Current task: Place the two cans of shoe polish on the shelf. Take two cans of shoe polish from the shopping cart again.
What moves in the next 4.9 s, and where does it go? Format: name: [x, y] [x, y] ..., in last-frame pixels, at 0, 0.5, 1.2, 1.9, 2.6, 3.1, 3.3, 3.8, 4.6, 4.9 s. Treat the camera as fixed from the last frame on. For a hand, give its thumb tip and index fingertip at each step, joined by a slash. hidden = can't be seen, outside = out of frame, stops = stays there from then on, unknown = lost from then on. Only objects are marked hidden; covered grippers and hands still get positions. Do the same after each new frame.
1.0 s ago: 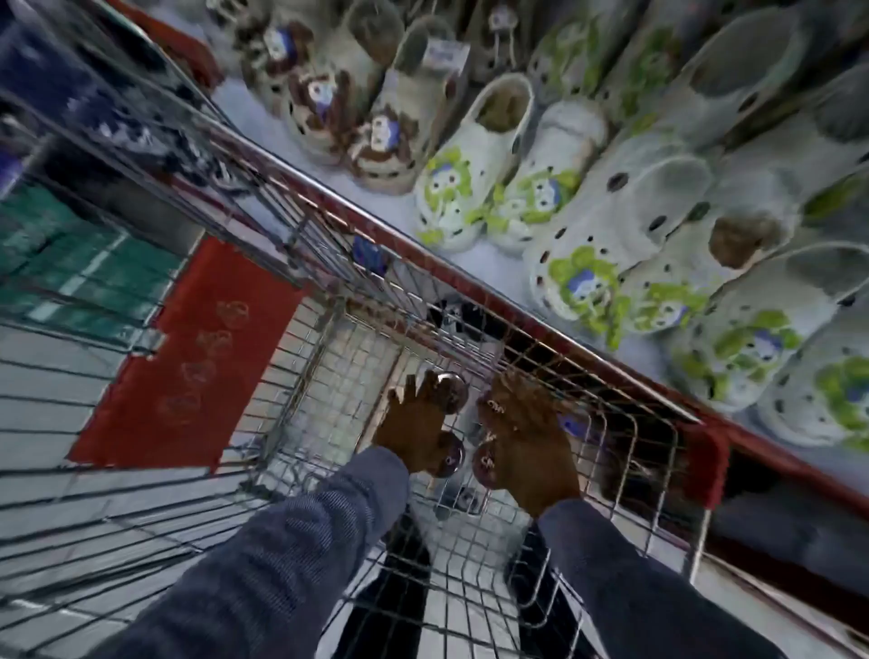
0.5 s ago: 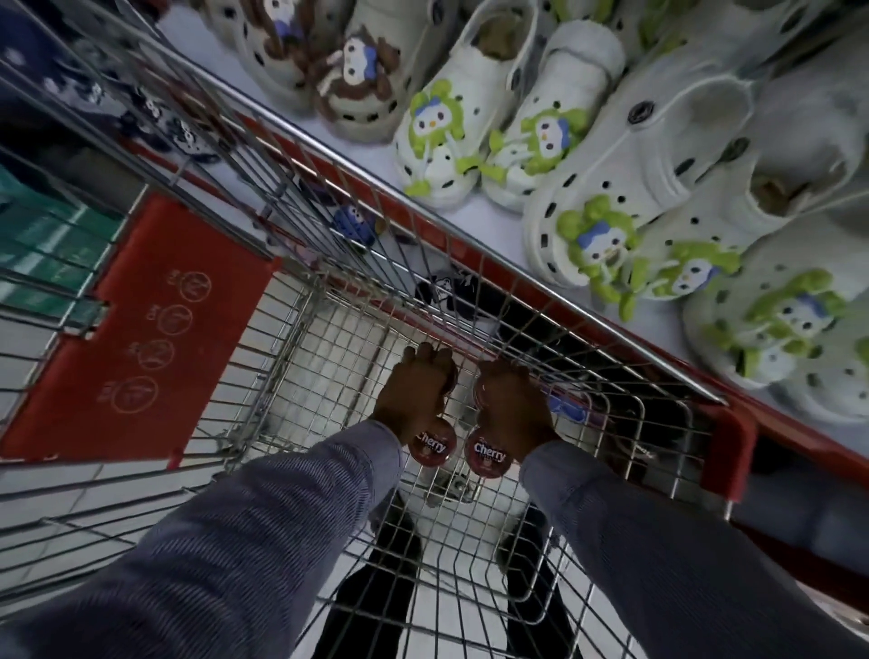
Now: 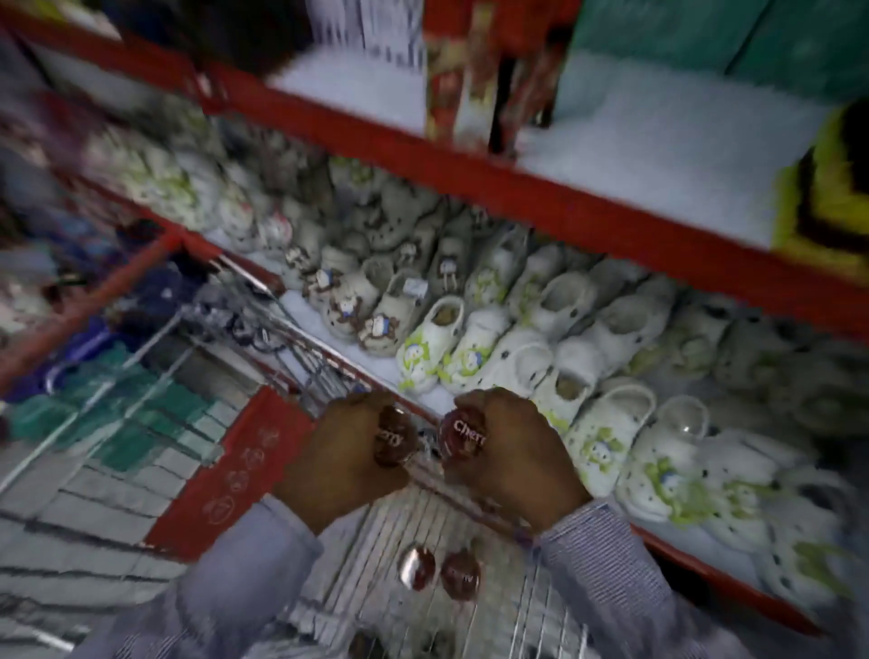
round Cherry shoe polish tin: [392, 435] [561, 145] [603, 136] [602, 126] [602, 126] [602, 126] [602, 126] [602, 126] [602, 126] [610, 129]
round Cherry shoe polish tin: [463, 432] [700, 143] [665, 147] [703, 140] [703, 140] [703, 140] [703, 140] [703, 140] [703, 140] [686, 142]
round Cherry shoe polish tin: [417, 567] hidden hidden hidden [423, 567] [422, 540] [413, 494] [510, 230] [588, 181] [589, 182]
round Cherry shoe polish tin: [460, 575] hidden hidden hidden [455, 571] [459, 550] [472, 496] [625, 237] [663, 201] [668, 203]
left hand: [401, 474]/[396, 426] [585, 212]/[584, 107] [617, 157]/[589, 122] [542, 360]/[551, 281] [424, 593]/[428, 537] [416, 564]/[419, 556] [418, 529]/[417, 473] [534, 287]/[549, 177] [619, 171]/[618, 148] [618, 121]/[612, 130]
right hand: [442, 476]/[451, 406] [646, 189]/[726, 55] [668, 150]/[682, 130] [589, 363]/[604, 286] [460, 596]/[454, 540] [459, 572]/[454, 531] [467, 534]/[465, 479] [606, 296]/[616, 179] [677, 213]/[679, 145] [717, 120]/[695, 100]

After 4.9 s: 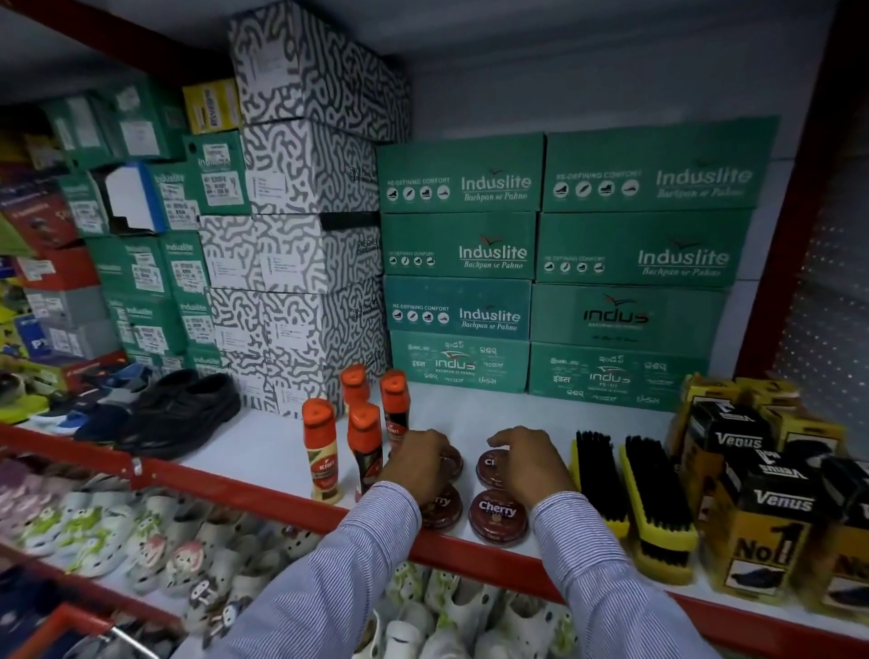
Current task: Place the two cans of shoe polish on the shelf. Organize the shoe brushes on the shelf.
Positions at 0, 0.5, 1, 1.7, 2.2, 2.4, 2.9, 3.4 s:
left hand: [449, 461]/[450, 462] [457, 461]/[465, 462] [450, 498]/[450, 484] [463, 505]/[464, 493] [455, 506]/[457, 497] [482, 493]/[485, 487] [585, 523]/[611, 487] [609, 518]/[620, 487]
right hand: [504, 459]/[491, 442] [502, 476]/[484, 471] [491, 509]/[490, 495] [487, 516]/[475, 514] [484, 515]/[480, 508] [523, 487]/[510, 472] [677, 530]/[630, 488] [694, 508]/[639, 457]

